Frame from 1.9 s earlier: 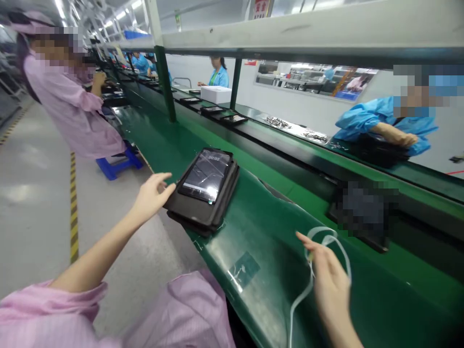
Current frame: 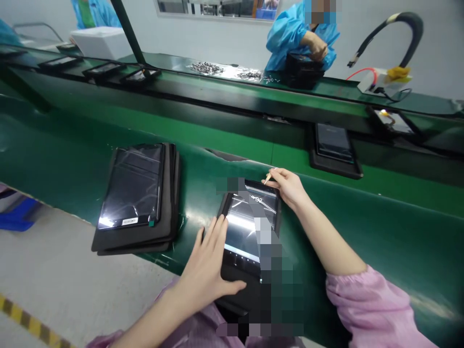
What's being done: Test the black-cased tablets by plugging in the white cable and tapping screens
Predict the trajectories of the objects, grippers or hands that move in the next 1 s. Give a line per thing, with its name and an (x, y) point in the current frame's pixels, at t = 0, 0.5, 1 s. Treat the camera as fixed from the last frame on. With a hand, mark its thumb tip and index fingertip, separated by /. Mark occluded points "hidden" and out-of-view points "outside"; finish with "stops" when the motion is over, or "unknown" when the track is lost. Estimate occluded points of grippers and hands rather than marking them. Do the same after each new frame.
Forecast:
white cable with plug: (268, 179) (265, 179) (297, 215)
left hand: (237, 279)/(227, 219) (240, 266)/(227, 218) (240, 265)/(227, 220)
right hand: (265, 164)/(272, 173) (257, 170)/(266, 175) (258, 174)/(264, 180)

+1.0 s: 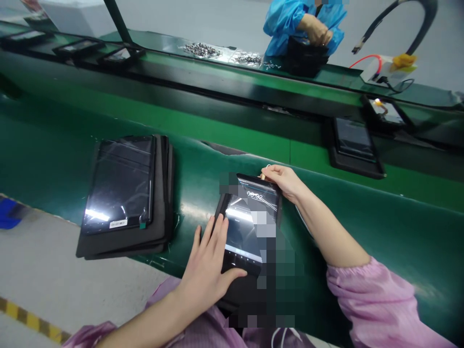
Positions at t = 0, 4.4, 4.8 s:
white cable with plug: (299, 213) (308, 284) (307, 283)
left hand: (239, 263)/(226, 219) (248, 249)/(224, 208) (243, 245)/(226, 208)
right hand: (259, 169)/(264, 175) outside outside

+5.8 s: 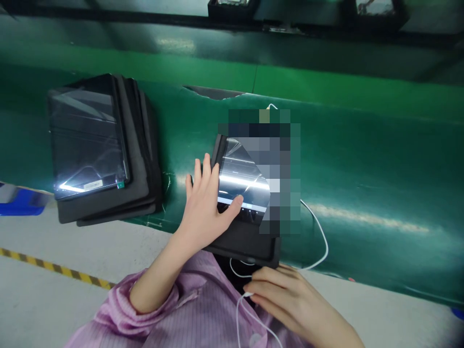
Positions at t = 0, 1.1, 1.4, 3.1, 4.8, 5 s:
white cable with plug: (320, 227) (321, 229) (317, 222) (364, 132) outside (286, 128)
tablet in black tray: (248, 190) (229, 186) (240, 183) (374, 8) stops
tablet in black tray: (88, 144) (88, 144) (88, 144) (88, 144) (244, 201) (249, 201)
left hand: (241, 194)/(223, 162) (237, 214)/(211, 170) (238, 217)/(235, 173) (201, 157)/(202, 142) (222, 211)/(211, 177) (240, 248)/(210, 180)
right hand: (257, 294)/(243, 294) (257, 104)/(266, 121) (257, 110)/(265, 119) (360, 129)/(351, 134) outside (297, 105)/(294, 118)

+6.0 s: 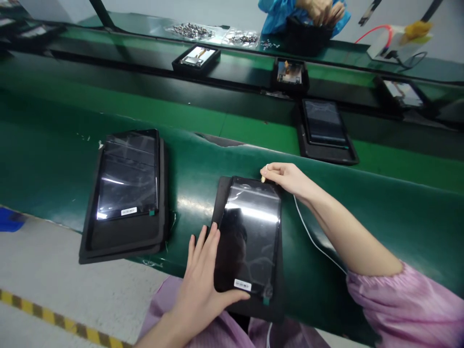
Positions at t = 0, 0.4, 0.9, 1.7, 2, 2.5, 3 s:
white cable with plug: (310, 237) (412, 178) hidden (273, 170) (277, 179) (277, 179) (315, 211)
tablet in black tray: (249, 242) (287, 242) (306, 268) (250, 231) (249, 230) (258, 240) (261, 240)
left hand: (239, 283)/(217, 229) (243, 269)/(213, 230) (245, 266)/(214, 234) (243, 263)/(214, 216) (241, 263)/(219, 216) (243, 275)/(229, 225) (244, 288)/(254, 251)
right hand: (255, 172)/(265, 181) (354, 189)/(382, 205) unknown

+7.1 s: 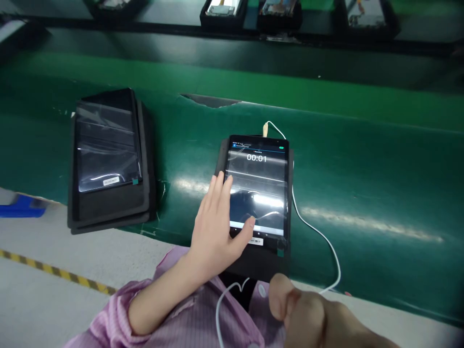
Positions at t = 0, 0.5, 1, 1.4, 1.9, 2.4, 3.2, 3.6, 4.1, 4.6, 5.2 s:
white cable with plug: hidden hidden (319, 240) (316, 238) (319, 232) (320, 240) (322, 245) (339, 223) (333, 213) (342, 213) (261, 209)
tablet in black tray: (257, 198) (257, 199) (256, 200) (254, 203) (254, 206) (254, 202) (254, 204) (248, 221) (291, 102) (291, 63) (291, 63)
tablet in black tray: (108, 150) (108, 150) (108, 150) (108, 150) (108, 150) (108, 150) (108, 150) (108, 150) (108, 150) (108, 150) (115, 164)
left hand: (250, 215)/(235, 176) (258, 222)/(233, 174) (253, 223)/(233, 174) (257, 242)/(229, 181) (253, 244)/(228, 184) (253, 243)/(244, 194) (250, 241)/(252, 203) (240, 278)/(225, 207) (272, 149)/(258, 96) (249, 129)/(236, 98) (70, 187)/(81, 185)

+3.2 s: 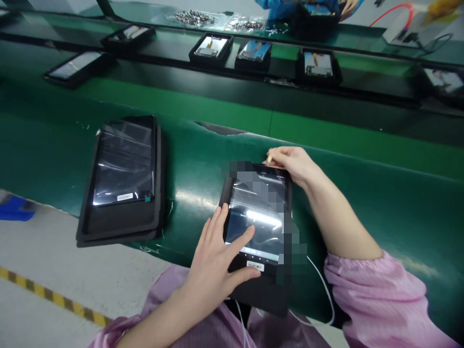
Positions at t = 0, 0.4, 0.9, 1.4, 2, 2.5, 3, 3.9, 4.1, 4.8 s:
white cable with plug: (319, 274) (335, 252) (329, 241) (337, 241) (263, 234) (252, 263) (363, 271) (307, 193) (313, 190) (314, 188)
tablet in black tray: (257, 229) (251, 246) (291, 142) (291, 111) stops
tablet in black tray: (123, 171) (123, 171) (123, 171) (123, 171) (128, 179) (195, 188) (255, 208) (262, 208) stops
left hand: (250, 265)/(255, 228) (239, 305)/(231, 230) (273, 176)/(263, 131) (254, 158)/(244, 132) (86, 200)/(94, 198) (155, 207)/(161, 212) (216, 220)/(219, 211) (234, 198)/(239, 180) (231, 203)/(237, 184) (245, 231)/(261, 212)
right hand: (265, 145)/(274, 154) (373, 153)/(369, 162) (387, 173)/(377, 178) (376, 176)/(369, 181) (209, 160)/(217, 170) (254, 172)/(256, 176) (368, 209)/(348, 215) (316, 181)/(309, 198) (323, 178)/(315, 190) (321, 177)/(315, 188)

